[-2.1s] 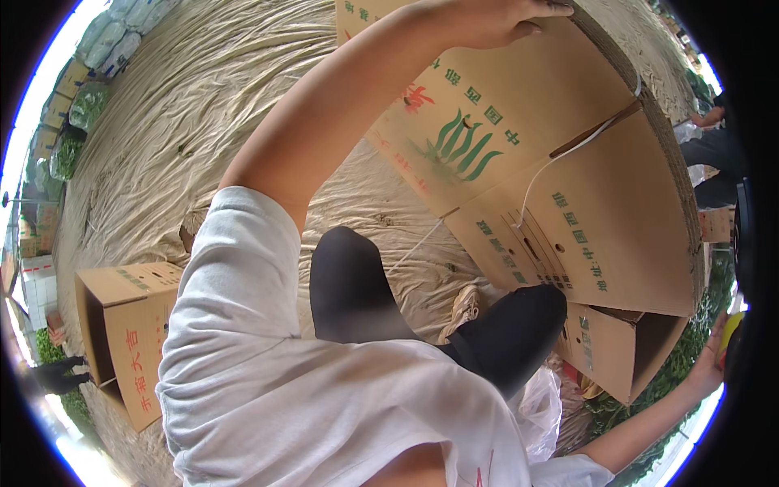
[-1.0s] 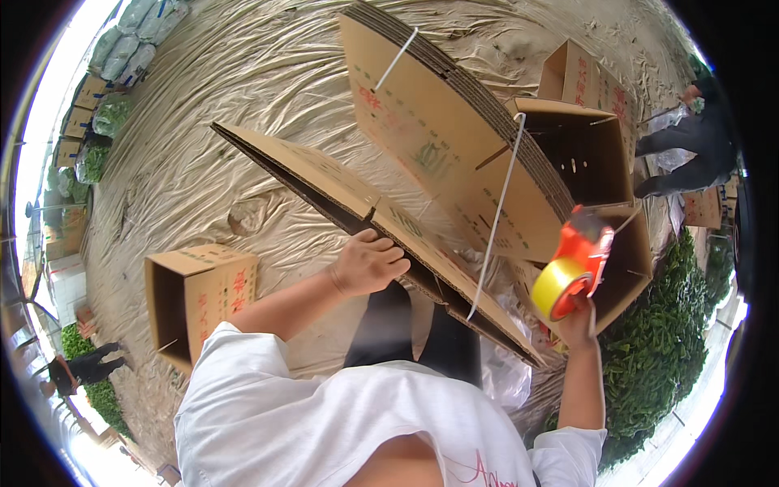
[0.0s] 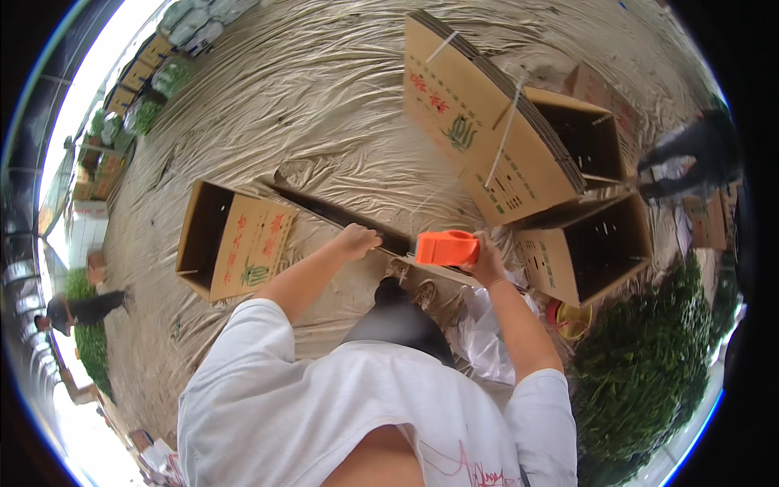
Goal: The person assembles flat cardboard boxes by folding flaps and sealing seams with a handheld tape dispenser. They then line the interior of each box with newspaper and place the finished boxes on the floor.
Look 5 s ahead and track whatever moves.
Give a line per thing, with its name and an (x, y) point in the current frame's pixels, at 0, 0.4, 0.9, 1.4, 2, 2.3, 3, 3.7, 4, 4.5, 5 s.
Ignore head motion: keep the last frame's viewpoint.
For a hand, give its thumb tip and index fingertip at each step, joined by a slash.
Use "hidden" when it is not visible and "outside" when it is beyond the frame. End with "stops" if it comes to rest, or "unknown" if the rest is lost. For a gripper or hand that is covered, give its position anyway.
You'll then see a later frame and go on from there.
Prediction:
brown printed cardboard box: (377, 241) (368, 220) (380, 213) (386, 218) (381, 225) (379, 211) (366, 209) (377, 209) (377, 203) (371, 220) (384, 213)
orange tape dispenser with yellow roll: (447, 248) (450, 195) (474, 170) (472, 242) (473, 241) (464, 240) (472, 249) (465, 235) (479, 228) (422, 213) (430, 220)
left hand: (367, 251)/(370, 247) (338, 257)/(343, 256) (340, 310)/(339, 308) (321, 315)/(345, 283) (359, 335)/(358, 322) (369, 268)/(367, 260) (361, 158)/(355, 135) (360, 173)/(355, 139) (354, 155)/(351, 129) (353, 225)/(367, 210) (379, 236)/(393, 216)
right hand: (456, 262)/(469, 234) (460, 207)/(477, 191) (474, 189)/(495, 187) (456, 256)/(475, 259) (447, 258)/(473, 253) (432, 250)/(458, 248) (438, 259)/(461, 254) (440, 254)/(457, 239) (456, 248)/(473, 235) (401, 227)/(419, 220) (409, 234)/(422, 228)

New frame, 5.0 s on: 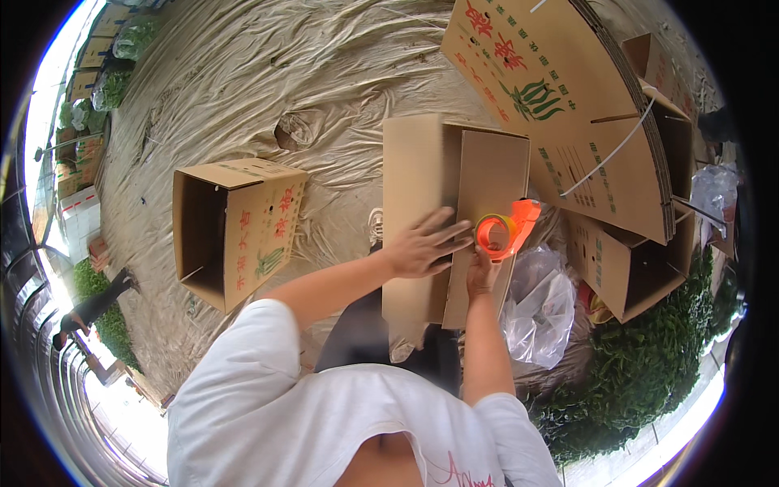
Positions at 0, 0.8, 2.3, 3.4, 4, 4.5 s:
brown printed cardboard box: (450, 222) (458, 230) (460, 222) (456, 208) (452, 203) (449, 195)
orange tape dispenser with yellow roll: (505, 231) (508, 300) (555, 252) (529, 218) (527, 210) (464, 177)
left hand: (448, 264)/(470, 241) (477, 172)/(447, 120) (472, 167)/(470, 126) (445, 218)/(469, 197) (443, 217)/(468, 197) (416, 216)/(423, 216)
right hand: (478, 248)/(492, 237) (481, 308)/(499, 305) (556, 265)/(548, 248) (517, 229)/(522, 219) (517, 219)/(527, 214) (435, 190)/(473, 192)

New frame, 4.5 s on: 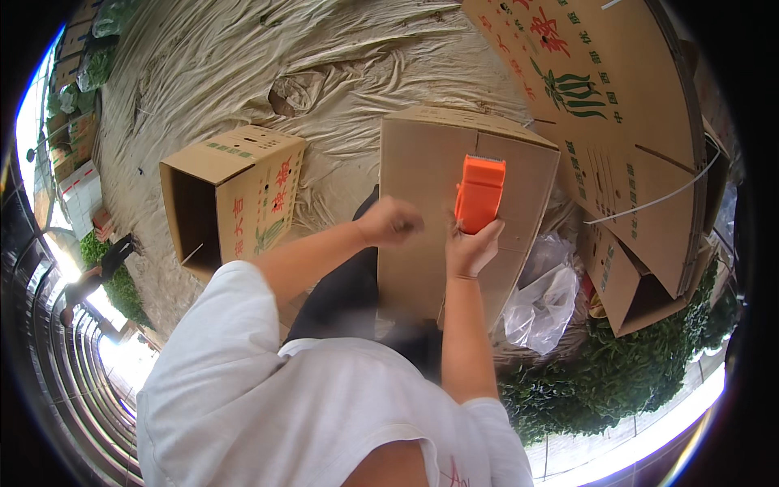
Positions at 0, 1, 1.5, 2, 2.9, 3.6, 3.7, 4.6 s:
brown printed cardboard box: (460, 213) (464, 213) (460, 227) (460, 221) (459, 264) (454, 250) (447, 231) (453, 254)
orange tape dispenser with yellow roll: (480, 194) (469, 218) (467, 223) (448, 302) (423, 361) (437, 302) (438, 318) (494, 327)
left hand: (421, 226)/(429, 223) (468, 118)/(469, 107) (503, 131)/(487, 114) (499, 120)/(493, 87) (446, 248)/(475, 236) (442, 314)/(437, 302) (439, 296)/(432, 285) (366, 208)/(371, 206)
right hand: (444, 206)/(488, 211) (443, 235)/(475, 244) (446, 244)/(474, 253) (432, 314)/(452, 323) (413, 369)/(428, 371) (425, 319)/(436, 315) (430, 325)/(438, 321) (506, 348)/(516, 338)

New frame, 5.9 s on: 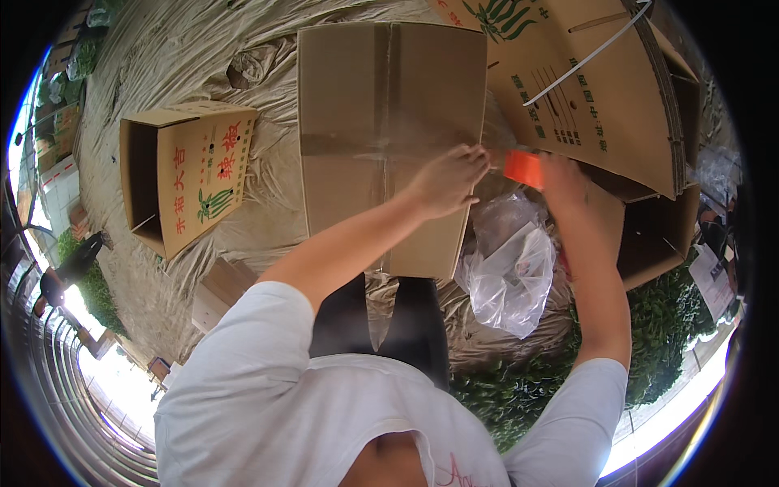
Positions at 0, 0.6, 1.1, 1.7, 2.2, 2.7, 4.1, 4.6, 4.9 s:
brown printed cardboard box: (387, 149) (345, 135) (341, 85) (417, 82) (392, 82) (392, 82) (352, 84) (355, 80) (347, 81)
orange tape dispenser with yellow roll: (526, 168) (505, 96) (508, 226) (471, 231) (376, 116) (355, 68) (542, 40) (552, 15) (483, 36)
left hand: (476, 195)/(485, 159) (340, 75)/(314, 64) (209, 172)/(239, 149) (343, 173)/(324, 153) (311, 91)/(343, 98) (303, 78)/(311, 82) (270, 63)/(257, 72) stops
right hand: (549, 176)/(547, 163) (517, 121)/(509, 115) (493, 264)/(498, 201) (469, 269)/(487, 244) (401, 146)/(409, 118) (395, 72)/(387, 42) (570, 50)/(566, 29) (579, 21)/(578, 6) (503, 39)/(506, 29)

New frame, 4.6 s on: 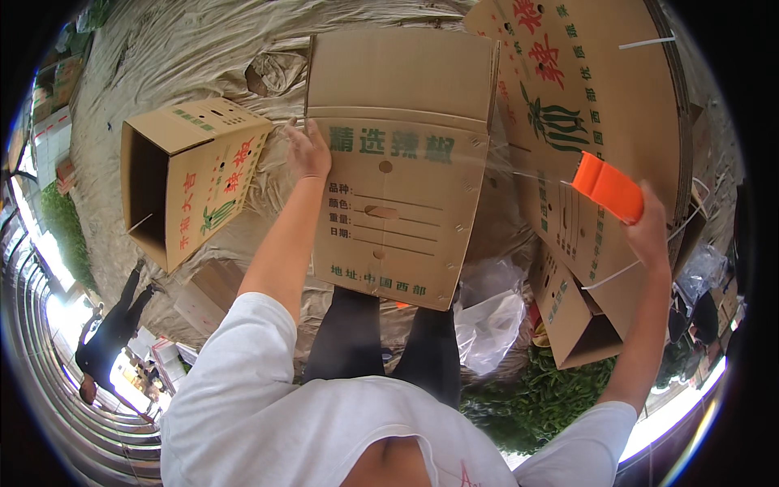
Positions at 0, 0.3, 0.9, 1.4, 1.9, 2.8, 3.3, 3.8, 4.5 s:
brown printed cardboard box: (397, 168) (389, 166) (361, 158) (341, 143) (351, 175) (450, 207) (411, 199) stops
orange tape dispenser with yellow roll: (607, 187) (533, 157) (497, 227) (447, 311) (481, 271) (521, 274) (441, 272) (488, 204) (494, 202)
left hand: (310, 119)/(291, 117) (308, 122)/(288, 119) (257, 118)/(227, 123) (422, 159)/(398, 132) (323, 221)/(291, 189) (396, 206)/(371, 176) (389, 223)/(396, 216) (327, 115)/(332, 115) (351, 128)/(327, 124)
right hand: (626, 207)/(635, 193) (550, 168)/(557, 160) (498, 243)/(501, 237) (445, 322)/(452, 311) (481, 290)/(487, 273) (512, 298)/(524, 270) (470, 296)/(484, 295) (504, 233)/(519, 224) (505, 232)/(521, 220)

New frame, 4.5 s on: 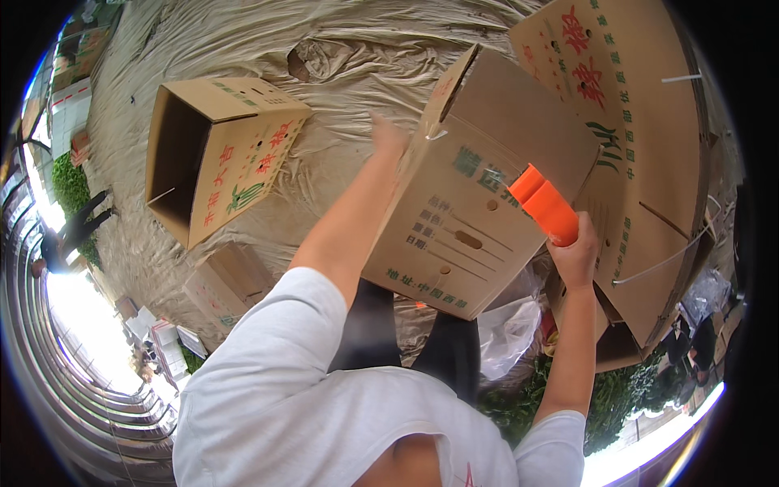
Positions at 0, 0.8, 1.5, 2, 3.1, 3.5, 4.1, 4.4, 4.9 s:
brown printed cardboard box: (477, 185) (468, 180) (464, 185) (465, 176) (504, 110) stops
orange tape dispenser with yellow roll: (544, 205) (593, 248) (564, 233) (486, 350) (519, 438) (491, 485) (683, 349) (690, 284) (689, 284)
left hand: (407, 120)/(382, 113) (413, 96)/(381, 87) (535, 250)/(543, 230) (554, 121)/(548, 79) (447, 339)/(461, 311) (472, 442)/(487, 413) (665, 275)/(658, 264) (671, 235)/(660, 210) (552, 293)/(558, 274)
right hand: (552, 233)/(567, 223) (592, 262)/(604, 254) (553, 237)/(565, 233) (479, 358)/(486, 357) (508, 413)/(515, 402) (487, 425)/(493, 409) (509, 415)/(509, 407) (506, 404)/(504, 399) (484, 348)/(479, 345)

